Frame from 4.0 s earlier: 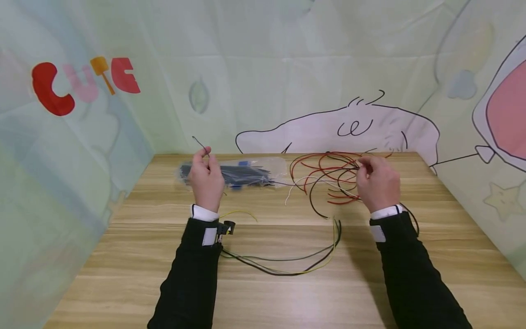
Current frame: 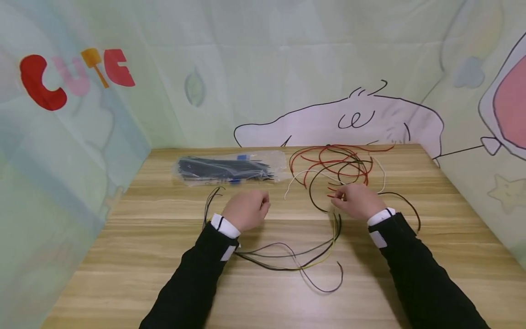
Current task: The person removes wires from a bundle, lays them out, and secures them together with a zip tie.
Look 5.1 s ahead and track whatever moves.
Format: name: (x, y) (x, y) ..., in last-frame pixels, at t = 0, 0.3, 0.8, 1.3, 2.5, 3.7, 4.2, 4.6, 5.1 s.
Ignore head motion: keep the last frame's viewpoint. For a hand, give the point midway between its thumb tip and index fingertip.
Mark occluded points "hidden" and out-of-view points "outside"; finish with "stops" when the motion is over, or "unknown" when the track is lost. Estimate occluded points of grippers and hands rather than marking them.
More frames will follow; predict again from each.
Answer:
black wire: (334, 164) (334, 164) (337, 164) (333, 163) (330, 176) (324, 174) (324, 174) (322, 176) (317, 177)
left hand: (274, 206) (283, 195) (291, 197) (297, 200) (301, 189) (294, 189) (294, 187) (288, 188) (286, 186)
right hand: (338, 202) (328, 204) (328, 210) (324, 203) (302, 186) (309, 195) (309, 193) (311, 194) (315, 191)

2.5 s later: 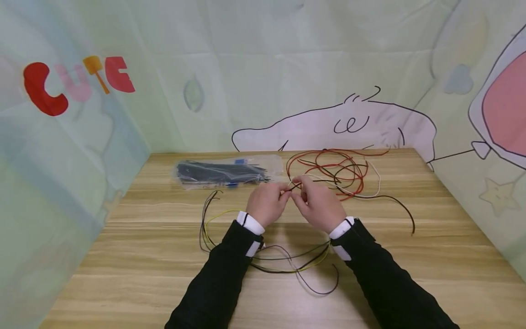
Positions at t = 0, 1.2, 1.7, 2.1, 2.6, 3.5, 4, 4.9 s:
black wire: (325, 179) (319, 177) (319, 177) (317, 179) (312, 180) (300, 185) (293, 182) (280, 184)
left hand: (297, 192) (289, 191) (289, 189) (283, 190) (282, 188) (272, 184) (259, 178) (232, 153)
right hand: (297, 189) (305, 198) (305, 196) (307, 196) (311, 194) (317, 190) (322, 189) (329, 183)

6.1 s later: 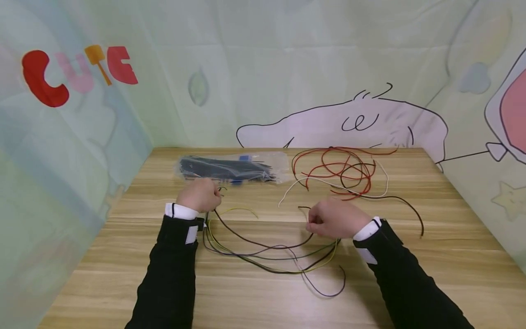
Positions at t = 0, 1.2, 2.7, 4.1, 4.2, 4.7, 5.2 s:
black wire: (263, 245) (263, 258) (266, 261) stops
left hand: (219, 201) (221, 207) (288, 198) (287, 201) (287, 202) (287, 205) (290, 199)
right hand: (315, 230) (308, 248) (302, 222) (298, 214) (298, 214) (299, 211) (292, 192)

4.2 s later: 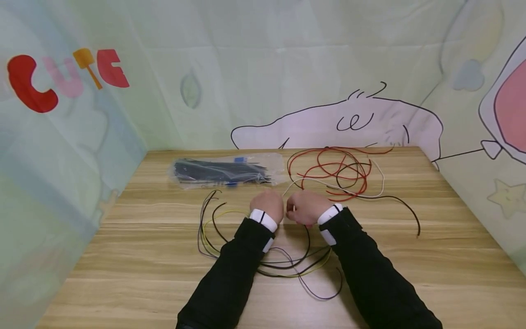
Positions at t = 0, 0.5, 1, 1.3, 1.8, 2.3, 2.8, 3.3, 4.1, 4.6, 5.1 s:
white wire: (339, 189) (338, 189) (338, 190) (338, 190) (337, 190) (309, 177) (284, 178) (274, 175) (262, 184) (254, 163) (254, 187)
left hand: (283, 204) (282, 207) (284, 201) (283, 199) (286, 184) (282, 161) (257, 148) (229, 143) (219, 140) (172, 148) (195, 140)
right hand: (293, 216) (294, 213) (287, 194) (286, 198) (287, 188) (290, 187) (293, 186) (297, 186) (312, 162) (325, 156) (326, 154)

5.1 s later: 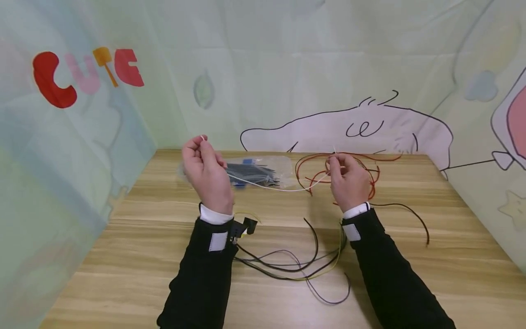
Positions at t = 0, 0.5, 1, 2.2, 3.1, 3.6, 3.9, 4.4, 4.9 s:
white wire: (271, 188) (282, 207) (282, 235) (265, 293) (273, 294) stops
red wire: hidden hidden hidden (376, 180) (378, 181) (377, 180) (371, 187) (356, 184) (356, 185)
left hand: (211, 140) (233, 176) (226, 216) (234, 217) (309, 204) (318, 205) (322, 201) (325, 191) (321, 191)
right hand: (337, 158) (349, 175) (366, 196) (332, 232) (342, 199) (338, 197) (336, 192) (326, 194) (322, 193)

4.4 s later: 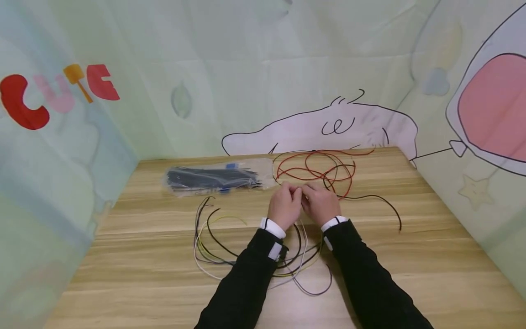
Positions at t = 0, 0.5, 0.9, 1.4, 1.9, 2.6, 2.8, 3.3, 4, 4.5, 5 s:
red wire: (330, 181) (330, 182) (325, 182) (296, 185) (274, 189) (249, 202) (249, 241) (248, 266) (247, 271) stops
left hand: (304, 189) (300, 189) (289, 179) (251, 168) (212, 167) (184, 171) (204, 185) (213, 202) (213, 207) stops
right hand: (306, 192) (302, 191) (304, 190) (308, 188) (319, 185) (313, 189) (308, 204) (305, 230) (303, 234) stops

